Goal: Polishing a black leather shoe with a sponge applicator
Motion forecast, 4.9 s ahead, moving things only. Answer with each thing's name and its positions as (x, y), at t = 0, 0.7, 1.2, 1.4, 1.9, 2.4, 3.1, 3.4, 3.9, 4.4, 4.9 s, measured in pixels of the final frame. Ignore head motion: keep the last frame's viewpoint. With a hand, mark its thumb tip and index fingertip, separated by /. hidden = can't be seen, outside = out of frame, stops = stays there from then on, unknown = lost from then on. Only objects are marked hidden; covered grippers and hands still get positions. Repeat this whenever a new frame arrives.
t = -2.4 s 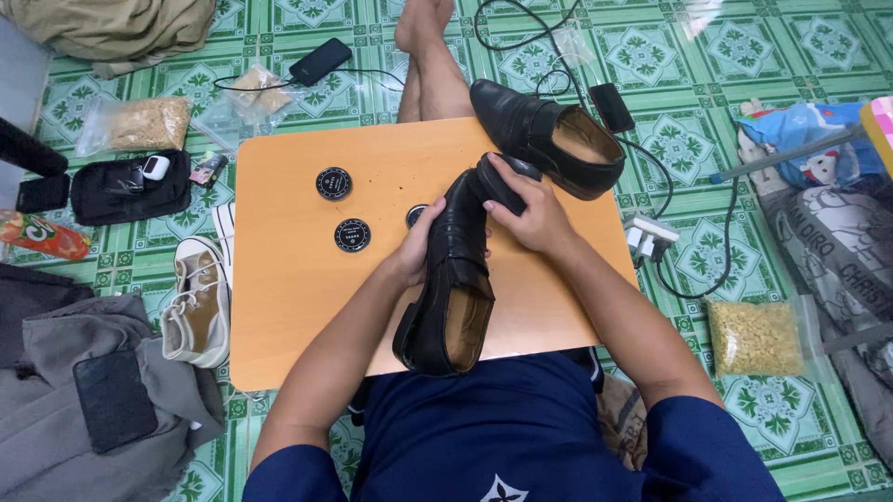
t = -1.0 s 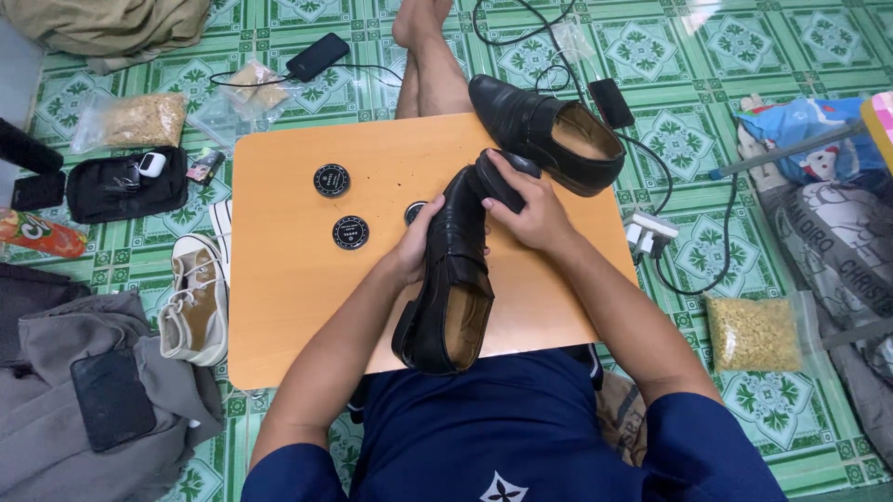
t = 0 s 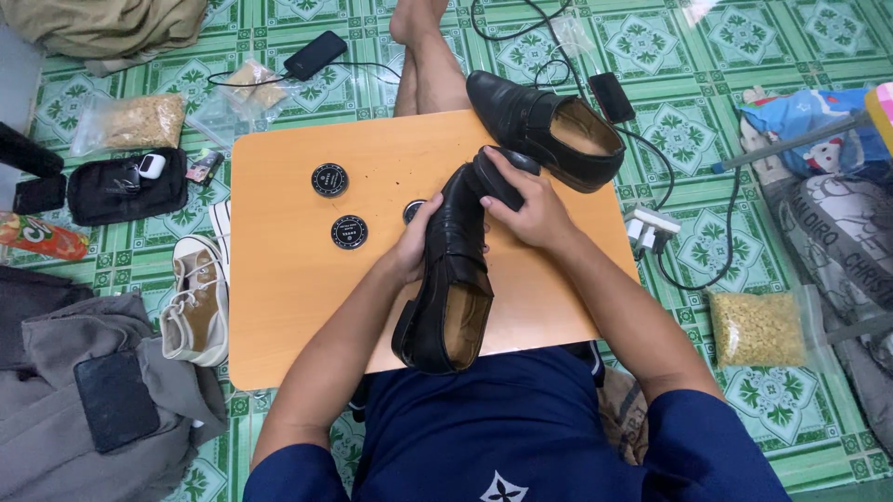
black sponge applicator: (495, 180) (495, 178) (496, 179) (496, 180) (497, 179) (497, 178) (495, 179) (494, 182) (493, 195) (494, 184) (486, 201)
right hand: (482, 206)/(484, 152) (483, 205)/(483, 151) (482, 206)/(484, 152) (483, 206)/(484, 150) (483, 205)/(485, 151) (482, 205)/(484, 151) (481, 205)/(483, 150) (484, 210)/(483, 157) (483, 214)/(480, 162) (483, 210)/(480, 159) (480, 227)/(474, 173)

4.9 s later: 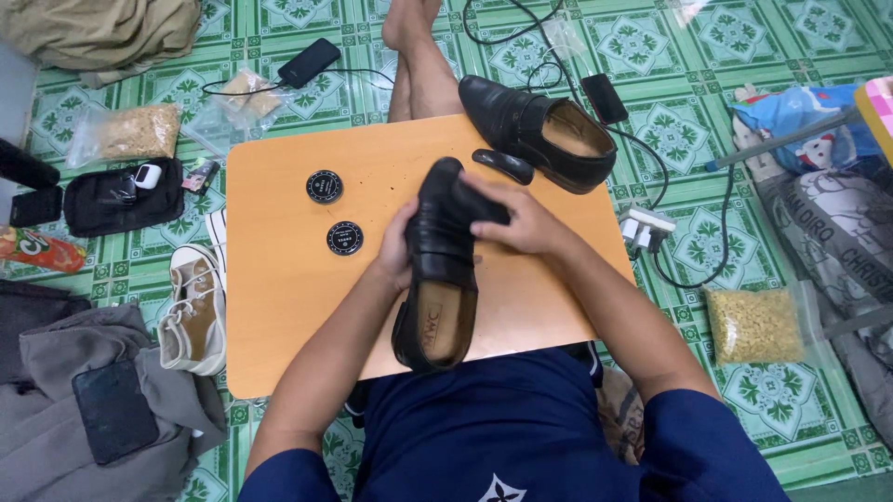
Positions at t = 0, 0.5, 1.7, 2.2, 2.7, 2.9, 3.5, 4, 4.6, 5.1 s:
black leather shoe: (440, 265) (437, 254) (438, 257) (457, 262) (457, 250) (411, 217) (438, 228) (451, 248) (439, 268) (437, 259)
black sponge applicator: (479, 205) (490, 180) (481, 202) (486, 183) (491, 185) (485, 213) (484, 205) (482, 210) (491, 193) (490, 180)
left hand: (414, 190)/(457, 200) (416, 188)/(433, 174) (407, 191)/(426, 193) (425, 193)/(454, 204) (399, 191)/(435, 194) (349, 181)/(386, 173) (417, 221)/(402, 181) (433, 200)/(437, 190) (397, 192)/(441, 197) (408, 203)/(445, 213)
right hand: (473, 231)/(466, 178) (476, 212)/(485, 153) (474, 227)/(472, 173) (484, 209)/(483, 157) (488, 210)/(488, 159) (479, 235)/(473, 179) (480, 234)/(480, 172) (472, 240)/(477, 178) (477, 233)/(489, 172) (483, 212)/(488, 156)

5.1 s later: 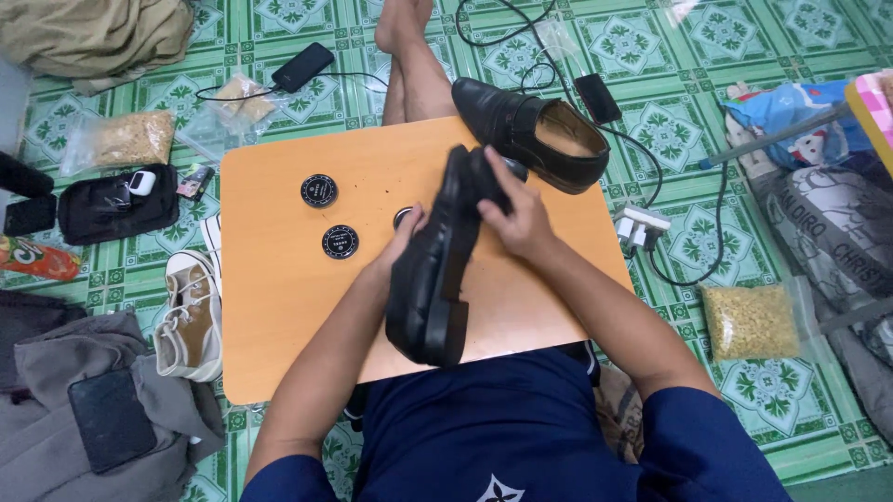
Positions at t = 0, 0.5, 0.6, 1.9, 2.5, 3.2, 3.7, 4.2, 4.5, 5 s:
black leather shoe: (435, 261) (430, 238) (420, 237) (406, 229) (416, 232) (422, 238) (408, 225) (415, 237) (412, 239) (407, 230)
black sponge applicator: (487, 181) (477, 187) (478, 188) (456, 249) (480, 189) (502, 166) (454, 251) (492, 187) (499, 170) (437, 278)
left hand: (406, 205)/(443, 214) (403, 200)/(431, 199) (403, 194)/(436, 194) (389, 189)/(421, 189) (401, 194)/(428, 195) (403, 197)/(430, 195) (382, 192)/(415, 187) (398, 201)/(425, 193) (401, 200)/(426, 196) (393, 194)/(430, 195)
right hand: (480, 213)/(485, 157) (472, 217)/(489, 152) (472, 214)/(490, 148) (453, 282)/(448, 216) (471, 231)/(484, 167) (493, 197)/(508, 140) (449, 280)/(442, 222) (479, 223)/(494, 159) (492, 199)/(510, 143) (435, 303)/(426, 251)

